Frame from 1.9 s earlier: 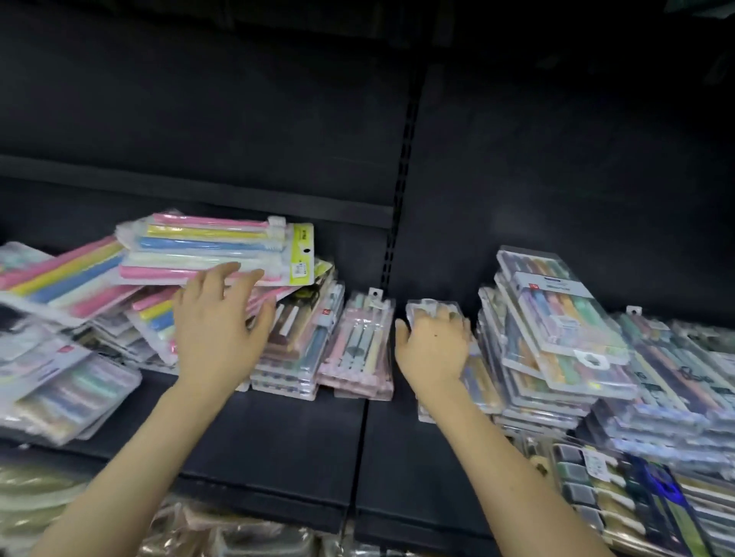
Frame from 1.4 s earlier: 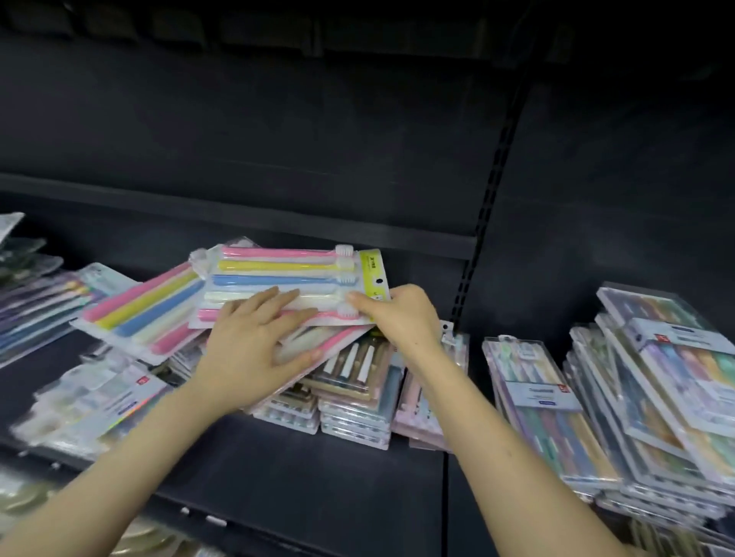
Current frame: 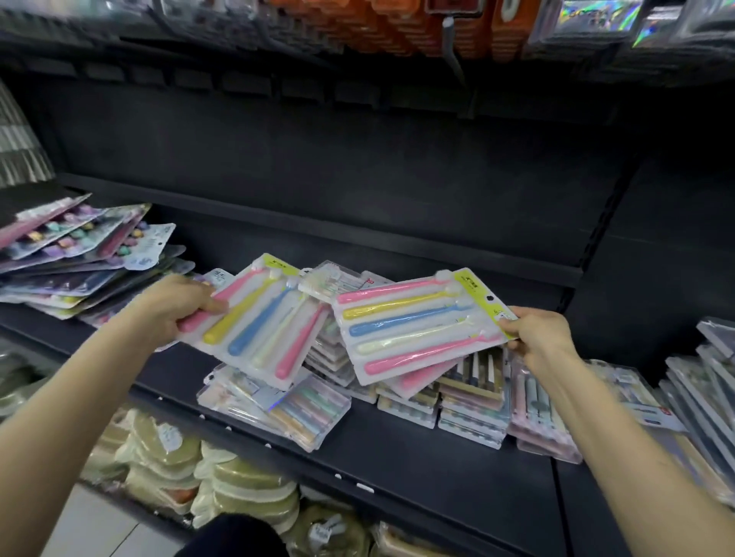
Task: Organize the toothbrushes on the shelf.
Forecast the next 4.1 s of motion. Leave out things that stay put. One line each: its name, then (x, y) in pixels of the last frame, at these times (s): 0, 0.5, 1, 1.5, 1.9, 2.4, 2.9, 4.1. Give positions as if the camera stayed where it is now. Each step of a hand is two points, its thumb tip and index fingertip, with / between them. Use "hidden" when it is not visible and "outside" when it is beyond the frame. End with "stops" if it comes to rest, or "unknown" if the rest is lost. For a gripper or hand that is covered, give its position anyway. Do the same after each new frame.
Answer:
five-toothbrush card with yellow header: (419, 324) (436, 316) hidden hidden hidden hidden hidden hidden
five-toothbrush card with yellow header: (258, 319) (270, 283) (362, 346) (300, 315) (334, 322) (306, 328) hidden hidden
five-toothbrush card with yellow header: (419, 378) (419, 378) (419, 378) (423, 345) (480, 336) (373, 339) (231, 306) (218, 316)
clear box of pastel toothbrushes: (333, 283) (333, 283) (333, 283) (333, 283) (333, 283) (333, 283) (333, 283) (359, 293)
left hand: (225, 312)/(225, 298) (226, 286)/(233, 270) (336, 311)/(334, 324) (269, 308)/(265, 313) (311, 309)/(299, 319) (306, 311)/(304, 322) (208, 312)/(200, 311) (205, 305)/(181, 308)
right hand: (496, 325)/(494, 313) (518, 315)/(513, 301) (437, 303)/(435, 287) (463, 324)/(501, 319) (535, 290)/(563, 269) (411, 286)/(415, 266) (315, 282)/(332, 275) (373, 318)/(393, 301)

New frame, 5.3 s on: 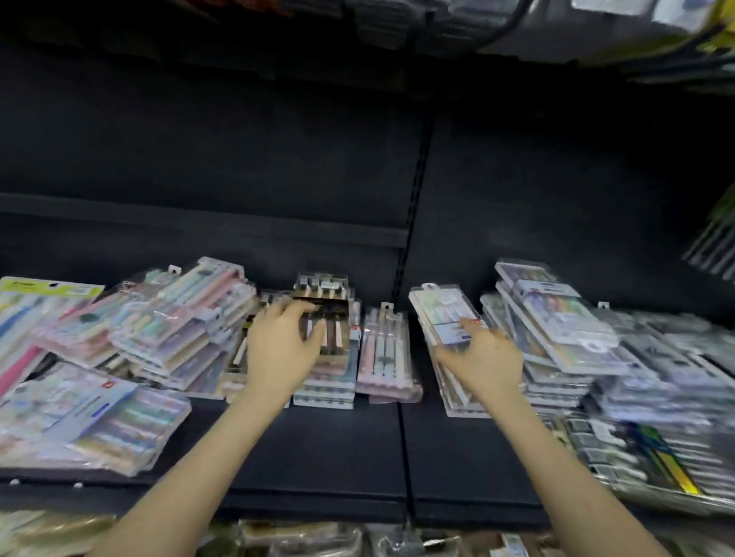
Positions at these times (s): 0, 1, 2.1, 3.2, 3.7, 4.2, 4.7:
clear box of pastel toothbrushes: (450, 330) (476, 346) stops
black and gold toothbrush box: (324, 316) (375, 341) (398, 456) (402, 455) (384, 468) hidden hidden
black and gold toothbrush box: (247, 350) (247, 350) (271, 335) (222, 340) (428, 404) (403, 452) (395, 454)
pink toothbrush pack: hidden (332, 336) (332, 336) (332, 336) (332, 336) (332, 336) (332, 320)
clear box of pastel toothbrushes: hidden hidden hidden (274, 358) (274, 358) (274, 358) (276, 336)
left hand: (318, 320)/(309, 308) (301, 333)/(293, 325) (278, 361)/(256, 363) (184, 364)/(183, 365) (349, 419)/(342, 405) (366, 451)/(345, 401) (277, 360)/(280, 333)
right hand: (441, 347)/(461, 323) (422, 356)/(413, 338) (409, 428)/(410, 407) (391, 426)/(395, 402) (442, 398)/(445, 365) (400, 434)/(382, 410) (286, 337)/(336, 312)

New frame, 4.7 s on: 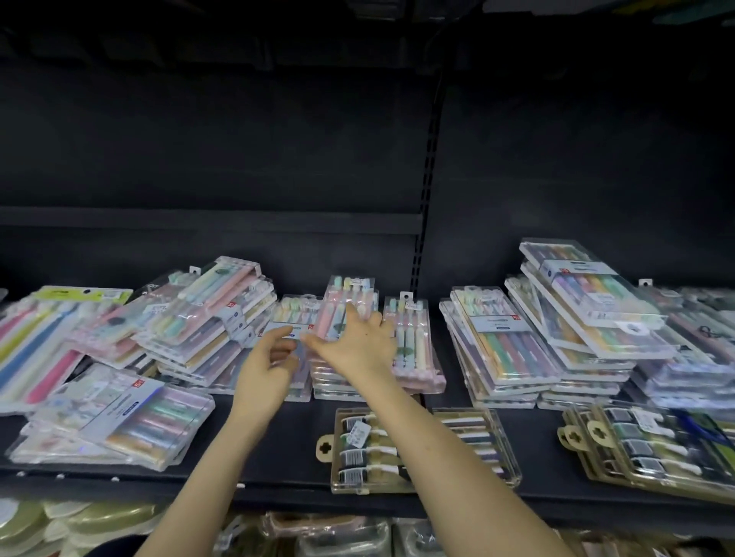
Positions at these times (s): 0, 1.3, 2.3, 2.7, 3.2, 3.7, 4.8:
pink toothbrush pack: (347, 312) (402, 323) (407, 321) (408, 327) (410, 319) stops
clear box of pastel toothbrushes: (289, 331) (327, 322) (510, 335) stops
stack of clear pastel toothbrush boxes: hidden (295, 363) (295, 363) (292, 344) (287, 343) (294, 345) (287, 344)
stack of clear pastel toothbrush boxes: (334, 382) (334, 382) (334, 382) (334, 382) (338, 342) (348, 342) (345, 346)
left hand: (294, 354)/(295, 328) (318, 336)/(320, 329) (471, 327)/(466, 322) (355, 366)/(324, 348) (268, 356)/(253, 365) (291, 364)/(268, 360) (285, 352)/(275, 354)
right hand: (301, 332)/(351, 304) (376, 331)/(387, 309) (562, 332)/(568, 322) (391, 357)/(396, 333) (336, 374)/(336, 362) (354, 372)/(352, 353) (339, 368)/(353, 369)

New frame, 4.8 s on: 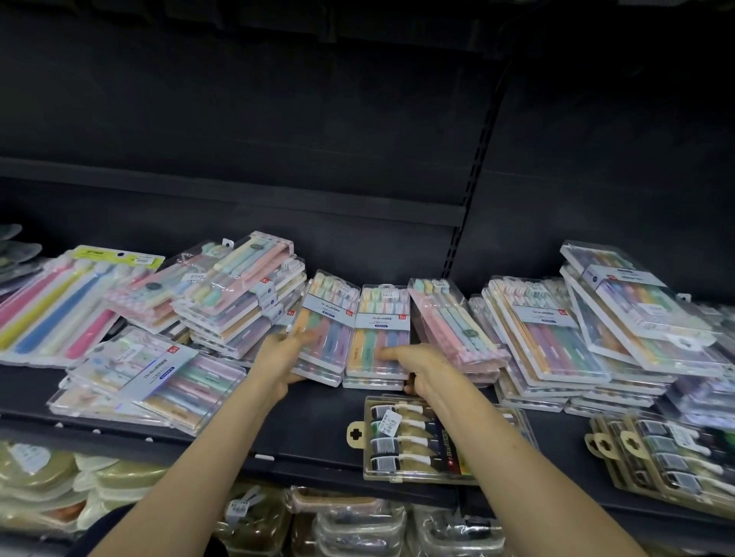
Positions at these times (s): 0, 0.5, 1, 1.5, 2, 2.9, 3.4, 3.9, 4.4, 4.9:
black and gold toothbrush box: hidden hidden hidden hidden hidden hidden hidden hidden (371, 476) (368, 385)
black and gold toothbrush box: (442, 440) (442, 440) (442, 440) (442, 440) (442, 440) (442, 440) (435, 440) (439, 427) (360, 404) (375, 332)
stack of clear pastel toothbrush boxes: (325, 325) (328, 286) (493, 298) (495, 297) (615, 276) (650, 274) stops
stack of clear pastel toothbrush boxes: (380, 333) (402, 313) (567, 311) (568, 307) (562, 305) (554, 301) stops
left hand: (316, 333)/(306, 334) (318, 304)/(309, 304) (482, 311)/(477, 314) (486, 313)/(476, 315) (605, 292)/(584, 296) (470, 339)/(460, 333) (461, 339)/(444, 329) (387, 347)/(380, 348) (360, 417)/(347, 393) (360, 337)/(360, 316)
right hand: (368, 354)/(381, 356) (403, 340)/(413, 335) (585, 316)/(575, 326) (595, 340)/(610, 347) (641, 301)/(633, 280) (580, 333)/(562, 310) (451, 427)/(458, 376) (477, 490)/(460, 389) (370, 465)/(387, 405) (386, 379)/(392, 335)

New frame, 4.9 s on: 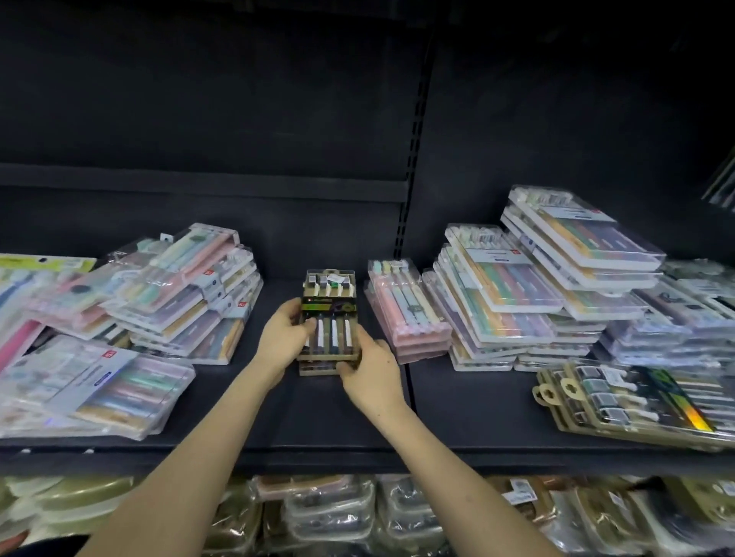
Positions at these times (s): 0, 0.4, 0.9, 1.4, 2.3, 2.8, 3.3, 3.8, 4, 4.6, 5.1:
stack of black and gold toothbrush boxes: (655, 404) (655, 404) (651, 403) (617, 428) (357, 377) (329, 294) (323, 284) stops
pink toothbrush pack: (175, 266) (175, 266) (175, 266) (175, 266) (175, 266) (175, 266) (184, 259) (188, 305) (192, 365) (241, 381) (249, 338)
pink toothbrush pack: (86, 287) (86, 287) (86, 287) (86, 287) (86, 287) (86, 287) (86, 287) (86, 287) (86, 287) (108, 283) (107, 237)
left hand: (315, 321)/(314, 300) (512, 385)/(504, 368) (618, 403)/(566, 355) (572, 430)/(520, 425) (360, 372)/(343, 347) (332, 280)/(328, 304) (180, 273)/(140, 256) (150, 335)/(170, 273) (155, 397)/(189, 324) (93, 296)/(73, 296) (72, 252)/(50, 263)
right hand: (342, 358)/(346, 315) (661, 394)/(660, 392) (690, 399)/(685, 372) (679, 434)/(639, 410) (377, 397)/(367, 379) (343, 296)/(337, 300) (261, 257)/(264, 233) (208, 315)/(211, 253) (210, 409)/(196, 317) (241, 421)/(258, 341) (251, 399)/(282, 309)

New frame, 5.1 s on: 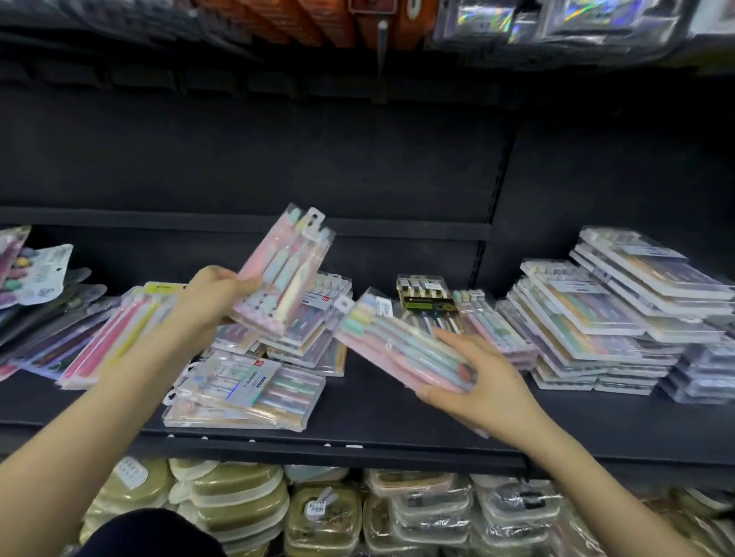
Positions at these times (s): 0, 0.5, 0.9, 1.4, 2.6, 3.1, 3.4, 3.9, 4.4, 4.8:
stack of black and gold toothbrush boxes: (427, 302) (427, 302) (427, 302) (427, 302) (437, 319) (435, 316) stops
pink toothbrush pack: (404, 348) (727, 342) outside outside (506, 277) (495, 294) (506, 304) stops
pink toothbrush pack: (283, 270) (599, 247) (642, 229) (545, 270) hidden hidden hidden hidden hidden hidden
left hand: (264, 281)/(252, 289) (588, 257)/(551, 269) (630, 235)/(604, 243) (532, 269)/(536, 268) (433, 295)/(428, 287) (431, 309)/(419, 293) (300, 309)/(283, 298) (302, 314)/(286, 326) (305, 324)/(304, 319) (302, 324)/(305, 323)
right hand: (418, 393)/(426, 326) (725, 388)/outside outside outside (502, 284)/(528, 290) (486, 291)/(509, 298) (391, 295)/(393, 300) (310, 313)/(314, 325) (317, 328)/(323, 330) (311, 318)/(320, 321)

